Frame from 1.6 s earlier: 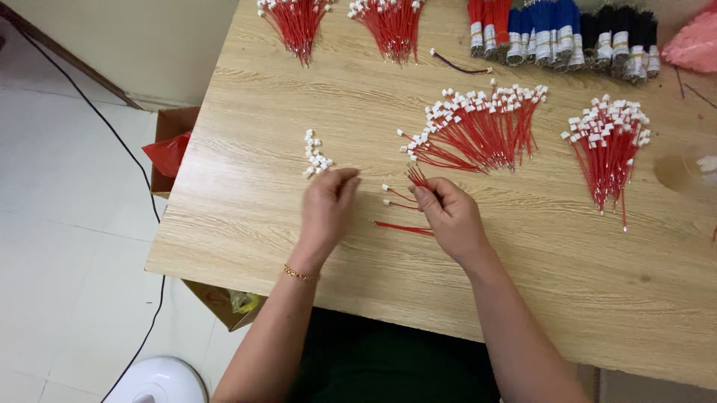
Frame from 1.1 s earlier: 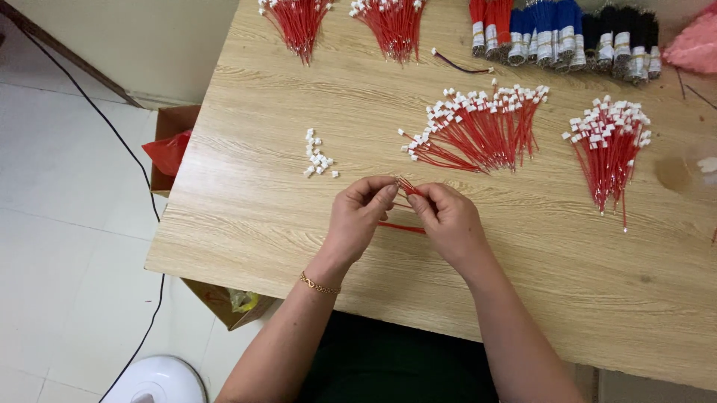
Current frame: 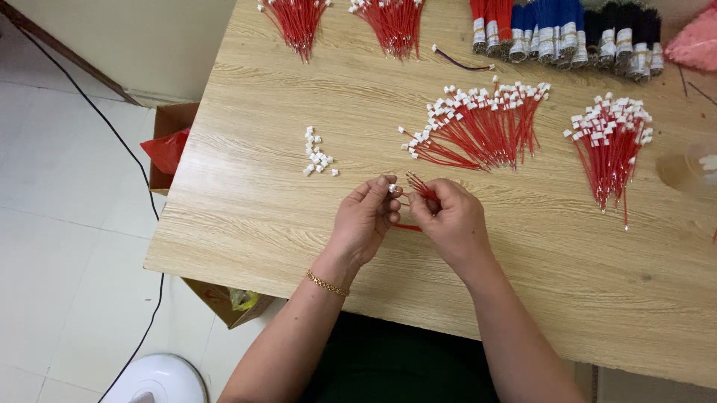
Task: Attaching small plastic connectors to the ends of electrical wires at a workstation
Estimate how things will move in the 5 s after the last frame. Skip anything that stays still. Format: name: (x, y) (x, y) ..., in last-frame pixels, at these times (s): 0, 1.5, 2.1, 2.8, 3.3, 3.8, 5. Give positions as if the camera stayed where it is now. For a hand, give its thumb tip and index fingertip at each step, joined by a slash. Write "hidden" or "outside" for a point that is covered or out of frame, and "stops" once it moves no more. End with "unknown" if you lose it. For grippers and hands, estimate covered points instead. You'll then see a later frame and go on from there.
small white connector: (335, 171) (335, 171) (335, 171) (335, 173) (367, 179) (406, 187) (407, 193)
left hand: (384, 178)/(394, 178) (389, 181)/(394, 181) (391, 183)/(394, 183) (341, 175)/(334, 163) (359, 177)/(358, 174) (403, 189)/(403, 184) (404, 191)/(411, 183)
right hand: (412, 195)/(419, 199) (410, 196)/(417, 197) (404, 199)/(413, 203) (422, 184)/(415, 186) (426, 183)/(417, 187) (410, 192)/(411, 197) (410, 192)/(413, 192)

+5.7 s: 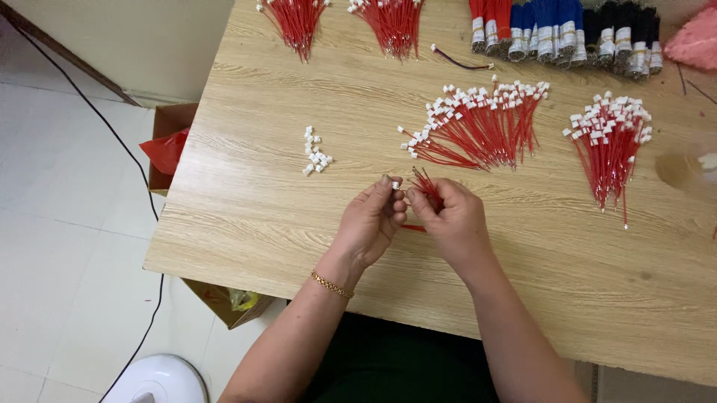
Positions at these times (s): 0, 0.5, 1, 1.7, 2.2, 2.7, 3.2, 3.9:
bunch of red wires: (429, 189) (424, 189) (423, 191) (438, 177) (422, 176) (428, 184) stops
small white connector: (395, 186) (396, 186) (401, 189) (402, 156) stops
left hand: (387, 179)/(400, 182) (387, 176)/(401, 183) (392, 180)/(402, 188) (344, 164)/(337, 148) (379, 175)/(380, 170) (404, 190)/(407, 182) (402, 187)/(405, 183) (390, 187)/(399, 173)
right hand: (410, 191)/(415, 195) (408, 192)/(417, 195) (410, 192)/(421, 197) (429, 176)/(423, 177) (421, 183)/(419, 190) (415, 187)/(415, 191) stops

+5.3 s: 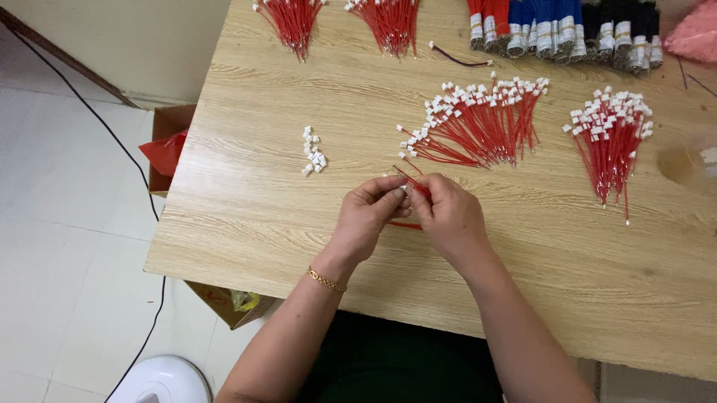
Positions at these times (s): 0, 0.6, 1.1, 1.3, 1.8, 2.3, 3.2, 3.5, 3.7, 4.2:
bunch of red wires: (420, 188) (446, 174) (443, 181) (438, 184) (429, 191) (428, 192) (424, 185) (436, 177) (435, 177) (423, 188)
small white connector: (403, 188) (384, 181) (384, 181) hidden hidden hidden hidden hidden hidden hidden
small white connector: (305, 171) (340, 176) (372, 181) (385, 183) (399, 187) (401, 188) (385, 199) (380, 203) (380, 203) hidden
left hand: (402, 192)/(404, 181) (309, 174)/(292, 161) (340, 176)/(337, 168) (383, 187)/(387, 175) (392, 189)/(399, 178) (394, 189)/(402, 179) (399, 186)/(403, 177) (323, 176)/(310, 169) (323, 173)/(314, 170) (385, 184)/(385, 173)
right hand: (413, 191)/(418, 191) (433, 176)/(425, 172) (427, 183)/(429, 183) (425, 187)/(427, 186) (411, 195)/(417, 194) (415, 194)/(421, 193) (418, 190)/(416, 189) (428, 182)/(419, 181) (430, 181)/(426, 176) (414, 193)/(414, 189)

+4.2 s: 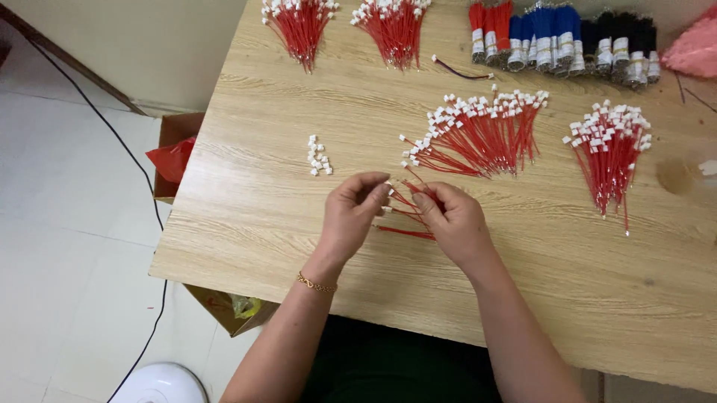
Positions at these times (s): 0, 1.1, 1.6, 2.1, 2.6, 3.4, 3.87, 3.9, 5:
small white connector: (388, 185) (397, 191) (400, 192) (405, 197) (388, 188) hidden hidden hidden hidden
left hand: (387, 188)/(386, 177) (393, 191)/(398, 181) (395, 194)/(399, 183) (402, 198)/(405, 190) (346, 173)/(332, 159) (399, 194)/(399, 184) (400, 194)/(405, 185) (399, 194)/(405, 185) (396, 196)/(399, 184)
right hand: (414, 196)/(414, 193) (418, 197)/(417, 200) (417, 198)/(419, 200) (411, 200)/(417, 202) (428, 185)/(422, 184) (410, 200)/(407, 197) stops

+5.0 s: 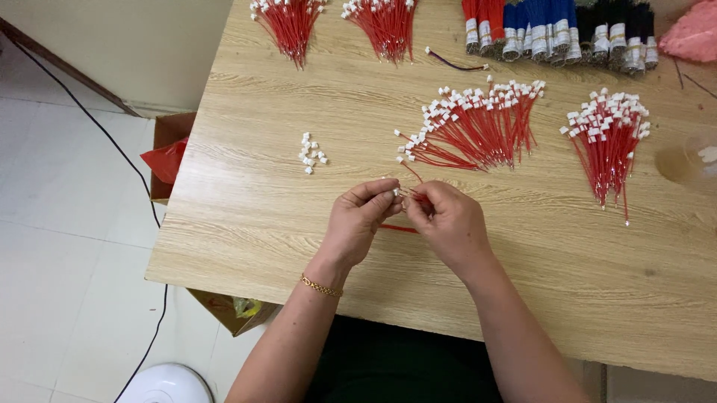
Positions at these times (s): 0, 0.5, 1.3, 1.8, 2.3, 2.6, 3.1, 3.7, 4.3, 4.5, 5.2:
bunch of red wires: (422, 200) (420, 199) (427, 180) (415, 193) (412, 196) (427, 192) (421, 197) (421, 195) (416, 195) stops
small white connector: (308, 170) (308, 170) (362, 184) (399, 194) (400, 195) (400, 195) (394, 194) (399, 194) (397, 193) (401, 195) (405, 181)
left hand: (391, 195)/(394, 182) (397, 198)/(400, 187) (313, 171)/(305, 171) (396, 196)/(396, 188) (400, 197)/(402, 193) (392, 195)/(399, 185) stops
right hand: (409, 198)/(412, 201) (408, 198)/(412, 198) (422, 188)/(418, 194) (409, 197)/(405, 202) (411, 199)/(405, 203) (411, 199)/(411, 196) (408, 200)/(410, 204) stops

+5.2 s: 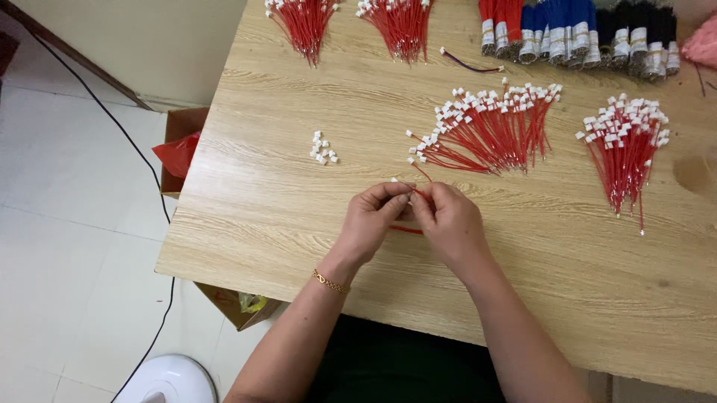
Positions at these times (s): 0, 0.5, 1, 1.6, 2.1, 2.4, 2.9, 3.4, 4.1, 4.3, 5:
bunch of red wires: (425, 197) (439, 177) (425, 186) (434, 190) (441, 193) (438, 191) (437, 190) (436, 189) (433, 192) (434, 191) (434, 184)
left hand: (405, 196)/(410, 187) (335, 157)/(335, 159) (401, 190)/(404, 179) (407, 189)/(411, 190) (398, 187)/(408, 181) (397, 187)/(410, 180) (401, 190)/(414, 183) (400, 188)/(415, 181) (408, 193)/(420, 188) (412, 193)/(420, 187) (330, 159)/(329, 160)
right hand: (416, 197)/(419, 200) (438, 182)/(434, 181) (422, 195)/(422, 202) (428, 190)/(423, 188) (425, 199)/(425, 195) (422, 202)/(424, 203) (426, 199)/(431, 201) (421, 203)/(426, 203) (422, 200)/(427, 200) (424, 200)/(426, 197) (433, 191)/(433, 192)

